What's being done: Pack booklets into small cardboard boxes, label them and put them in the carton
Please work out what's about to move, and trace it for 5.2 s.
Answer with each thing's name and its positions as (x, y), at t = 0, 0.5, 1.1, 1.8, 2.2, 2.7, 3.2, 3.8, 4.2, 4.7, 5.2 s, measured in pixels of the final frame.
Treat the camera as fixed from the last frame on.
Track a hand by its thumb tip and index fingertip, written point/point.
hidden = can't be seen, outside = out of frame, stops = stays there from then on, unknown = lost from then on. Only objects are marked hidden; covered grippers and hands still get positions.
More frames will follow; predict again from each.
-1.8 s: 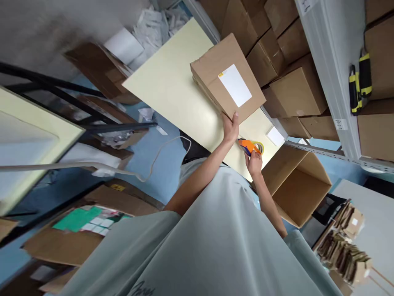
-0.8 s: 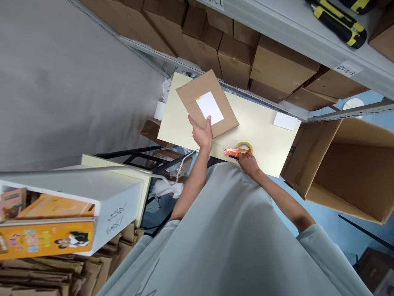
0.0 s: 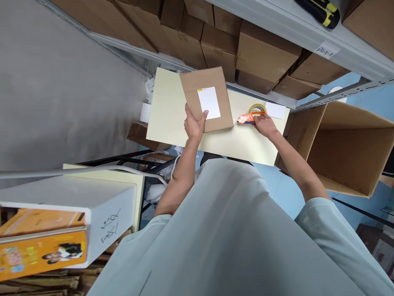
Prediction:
small cardboard box with white label: (207, 99) (200, 114) (201, 116) (197, 117) (186, 111) (187, 111) (201, 117) (200, 120) (197, 122) (196, 122) (194, 124)
orange and blue tape dispenser: (252, 116) (218, 141) (236, 150) (243, 116) (222, 138) (237, 149) (251, 125) (237, 130) (226, 144) (247, 139) (234, 136)
left hand: (208, 112)/(187, 103) (200, 111)/(184, 100) (205, 113)/(189, 101) (205, 113)/(192, 97) (215, 114)/(213, 105) (222, 127)/(221, 125) (227, 146)/(228, 142) (225, 100)/(220, 88) (223, 116)/(225, 108) (223, 117)/(226, 107) (225, 118)/(226, 106)
right hand: (252, 125)/(255, 120) (222, 148)/(220, 141) (236, 159)/(239, 154) (245, 122)/(248, 119) (226, 146)/(225, 139) (240, 156)/(241, 153) (252, 133)/(254, 129) (240, 137)/(240, 134) (232, 151)/(229, 146) (250, 147)/(251, 144) (229, 141)/(231, 139)

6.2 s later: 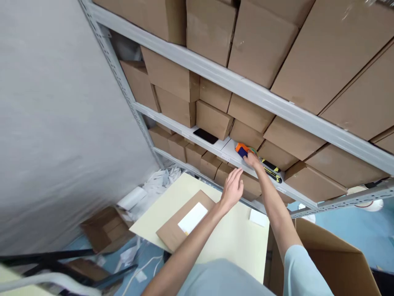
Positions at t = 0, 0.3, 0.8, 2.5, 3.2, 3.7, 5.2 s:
small cardboard box with white label: (188, 222) (198, 218) hidden (210, 222) (202, 213) (202, 213) (213, 220)
left hand: (240, 181)/(244, 169) (204, 228)/(203, 213) unknown
right hand: (245, 156)/(246, 154) (248, 169)/(251, 161) (201, 268)/(198, 268) (229, 224)/(227, 226) (202, 228)/(207, 215) (208, 230)/(216, 218) (218, 253)/(223, 241)

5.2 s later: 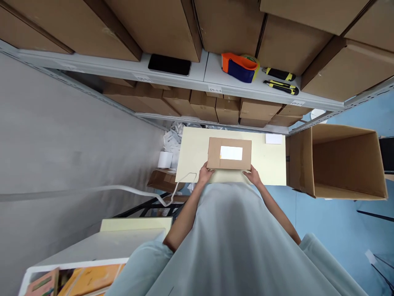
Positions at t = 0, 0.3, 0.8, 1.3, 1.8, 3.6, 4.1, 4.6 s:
small cardboard box with white label: (230, 154) (230, 154) (247, 171) (292, 208) (356, 232) (300, 168) (289, 164) (299, 160)
left hand: (215, 170)/(211, 160) (214, 169)/(212, 162) (226, 164)/(227, 157) (277, 190)/(275, 182) (334, 218)/(331, 208) (300, 164)/(298, 158) (287, 161)/(286, 156) (301, 164)/(299, 162)
right hand: (243, 171)/(244, 163) (244, 169)/(244, 165) (263, 187)/(260, 185) (304, 232)/(295, 223) (373, 256)/(358, 256) (295, 171)/(293, 172) unknown

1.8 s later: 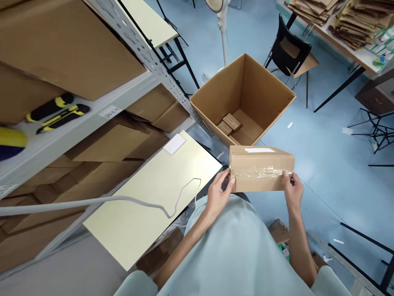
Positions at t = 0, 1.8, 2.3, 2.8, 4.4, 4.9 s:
small cardboard box with white label: (261, 169) (242, 129) (236, 133) (233, 125) hidden hidden
left hand: (232, 179)/(232, 169) (239, 126)/(235, 123) (233, 133)/(230, 129) (236, 127)/(235, 126) (184, 209)/(182, 202) outside
right hand: (285, 172)/(285, 179) (242, 135)/(242, 137) unknown

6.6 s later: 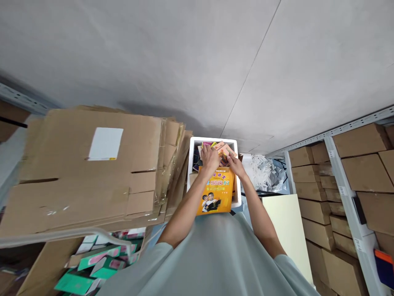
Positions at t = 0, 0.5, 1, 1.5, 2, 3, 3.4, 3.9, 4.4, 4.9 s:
small pink booklet with colorful cover picture: (224, 152) (235, 149) (272, 196) (306, 233) (327, 273) (335, 269) (339, 271) (340, 269) (332, 257) (328, 256)
left hand: (221, 156)/(219, 149) (231, 156)/(229, 156) (273, 202)/(264, 200) (325, 253)/(311, 244) (351, 283)/(338, 273) (355, 274)/(341, 264) (371, 285)/(352, 275) (377, 291)/(356, 278) (365, 278)/(346, 267) (355, 267)/(339, 260)
right hand: (225, 155)/(224, 154) (241, 163)/(239, 159) (286, 211)/(281, 207) (336, 263)/(327, 255) outside outside/(351, 287) outside/(353, 288) outside/(349, 283) (363, 290)/(348, 280) (351, 277)/(339, 271)

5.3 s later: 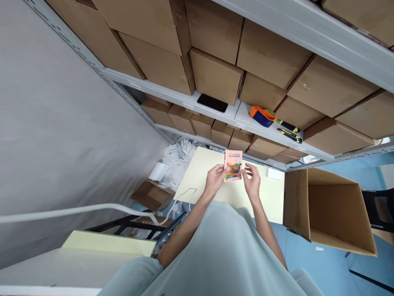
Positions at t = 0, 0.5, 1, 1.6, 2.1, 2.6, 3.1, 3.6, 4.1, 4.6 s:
small pink booklet with colorful cover picture: (233, 165) (243, 170) (244, 183) (246, 183) (243, 187) (248, 179) (248, 190) (245, 177) (251, 187) (247, 194)
left hand: (232, 167)/(229, 169) (237, 180)/(236, 169) (239, 185)/(238, 184) (243, 195)/(245, 185) (238, 191)/(235, 190) (245, 196)/(246, 189) (240, 192)/(238, 191) (242, 190)/(241, 185) (240, 189)/(239, 183) (235, 187)/(237, 189)
right hand: (244, 169)/(244, 165) (244, 174)/(242, 173) (249, 186)/(245, 180) (249, 190)/(246, 183) (253, 192)/(248, 185) (243, 195)/(244, 185) (254, 195)/(249, 189) (249, 195)/(248, 186) (257, 195)/(252, 193) (256, 197)/(255, 196)

